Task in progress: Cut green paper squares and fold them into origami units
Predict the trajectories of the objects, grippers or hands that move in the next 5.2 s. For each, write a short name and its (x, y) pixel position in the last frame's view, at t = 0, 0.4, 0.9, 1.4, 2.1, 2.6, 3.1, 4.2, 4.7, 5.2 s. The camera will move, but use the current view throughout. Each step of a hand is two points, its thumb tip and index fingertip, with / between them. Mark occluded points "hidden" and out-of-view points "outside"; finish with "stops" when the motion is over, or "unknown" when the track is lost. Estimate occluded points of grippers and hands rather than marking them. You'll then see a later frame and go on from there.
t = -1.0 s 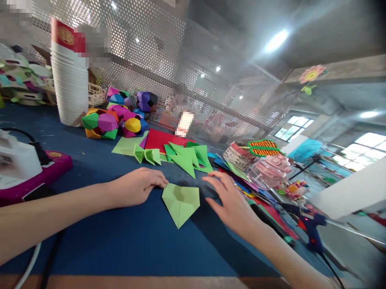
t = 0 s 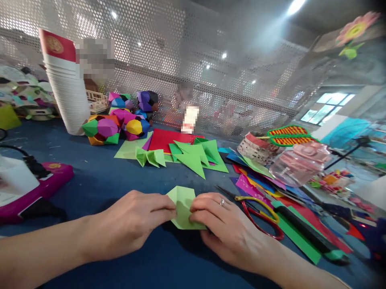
light green folded paper: (184, 208) (185, 217) (181, 215) (180, 214) (179, 211) (185, 213) (187, 212) (178, 213) (178, 212) (179, 210)
left hand: (157, 212)/(179, 218) (161, 226)/(180, 239) (158, 232)/(176, 252) (161, 232)/(173, 253) (162, 243)/(179, 250) (164, 242)/(189, 245) (162, 238)/(188, 242) (158, 238)/(181, 249) (159, 235)/(180, 246) (160, 248)/(189, 249)
right hand: (200, 226)/(190, 223) (194, 245)/(188, 245) (184, 222)/(192, 227) (185, 216)/(193, 222) (185, 218)/(194, 224) (184, 221)/(196, 210) (197, 203)/(197, 197) (180, 222)/(189, 224) stops

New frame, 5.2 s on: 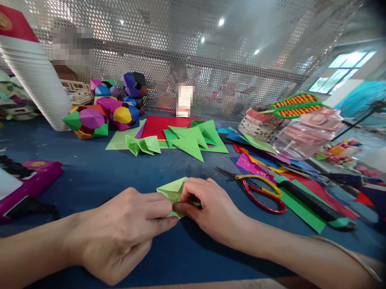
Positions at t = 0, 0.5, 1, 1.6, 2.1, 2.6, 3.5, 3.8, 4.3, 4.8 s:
light green folded paper: (174, 195) (179, 197) (185, 201) (193, 205) (194, 210) (193, 216) (187, 211) (187, 209) (190, 207) (190, 211)
right hand: (175, 205)/(187, 206) (179, 205)/(188, 188) (193, 187)/(192, 178) (200, 192)/(194, 182) (209, 215)/(192, 212) (211, 239)/(204, 240) (187, 220)/(201, 215) (188, 219)/(200, 214) (189, 216)/(195, 200) (194, 209)/(197, 196)

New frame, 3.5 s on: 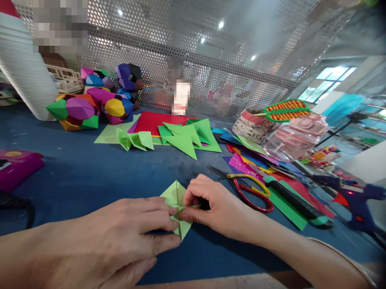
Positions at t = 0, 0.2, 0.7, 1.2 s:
left hand: (156, 252)/(190, 248) (153, 260)/(192, 240) (166, 270)/(194, 249) (167, 273)/(193, 265)
right hand: (177, 217)/(191, 212) (179, 216)/(191, 212) (179, 213)/(187, 197) (185, 206)/(188, 193)

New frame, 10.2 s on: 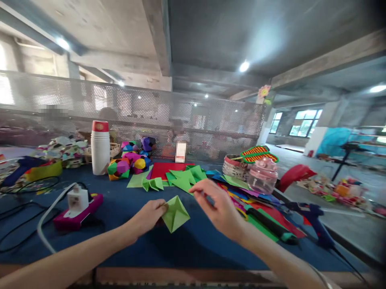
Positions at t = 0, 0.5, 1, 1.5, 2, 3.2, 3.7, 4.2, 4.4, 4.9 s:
light green folded paper: (175, 214) (183, 219) (178, 221) (179, 221) (179, 225) (181, 203) (179, 206) (173, 213) (179, 203) (184, 198)
left hand: (176, 205)/(165, 215) (179, 207)/(180, 204) (170, 215)/(165, 218) (173, 218)/(178, 216) (176, 222)/(177, 220) (176, 204)/(177, 191) (178, 198)/(176, 192) (175, 194)/(177, 205) (179, 196)/(179, 202) (180, 201)/(176, 200)
right hand: (192, 197)/(188, 192) (183, 206)/(180, 202) (181, 223)/(183, 218) (182, 238)/(182, 222) (180, 241)/(182, 223) (182, 208)/(183, 214) (182, 211)/(182, 212) (180, 222)/(180, 221) (182, 211)/(183, 212) (187, 206)/(187, 202)

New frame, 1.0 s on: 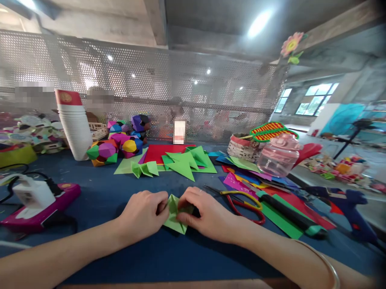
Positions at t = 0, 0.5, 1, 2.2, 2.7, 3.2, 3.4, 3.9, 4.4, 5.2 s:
light green folded paper: (174, 214) (175, 217) (175, 221) (178, 194) (175, 198) (167, 207) (175, 193) (181, 186) (183, 189) (182, 189)
left hand: (165, 206)/(157, 211) (167, 213)/(173, 211) (171, 217)/(173, 215) (171, 196)/(172, 178) (173, 189)/(172, 179) (169, 183)/(173, 195) (174, 185)/(175, 191) (175, 191)/(172, 189) (171, 195)/(181, 186) (172, 199)/(177, 188)
right hand: (178, 218)/(181, 212) (179, 238)/(179, 217) (176, 243)/(179, 218) (179, 201)/(181, 207) (179, 205)/(179, 204) (176, 220)/(176, 218) (179, 204)/(180, 204) (186, 197)/(185, 192) (187, 199)/(186, 194) (183, 197)/(182, 193)

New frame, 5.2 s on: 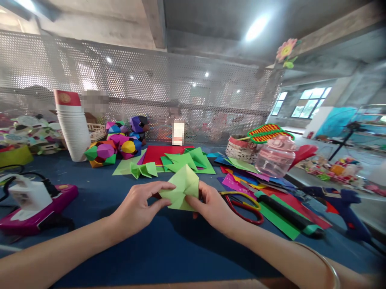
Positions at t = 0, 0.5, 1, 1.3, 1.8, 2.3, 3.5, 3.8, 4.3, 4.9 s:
light green folded paper: (182, 189) (179, 198) (181, 194) (180, 197) (183, 196) (185, 198) (180, 209) (179, 206) (177, 206) (174, 194)
left hand: (172, 199)/(176, 188) (171, 202)/(179, 190) (169, 201)/(178, 185) (169, 203)/(178, 196) (168, 197)/(179, 197) (169, 198)/(180, 195) (166, 199)/(176, 211) (170, 195)/(175, 193) (170, 208)/(171, 213) (178, 199)/(176, 200)
right hand: (182, 197)/(182, 193) (177, 212)/(177, 206) (179, 201)/(181, 200) (186, 203)/(179, 199) (186, 201)/(184, 207) (186, 203)/(187, 208) (185, 208)/(174, 209) (179, 214)/(178, 215) (193, 207)/(180, 202) (178, 205)/(176, 210)

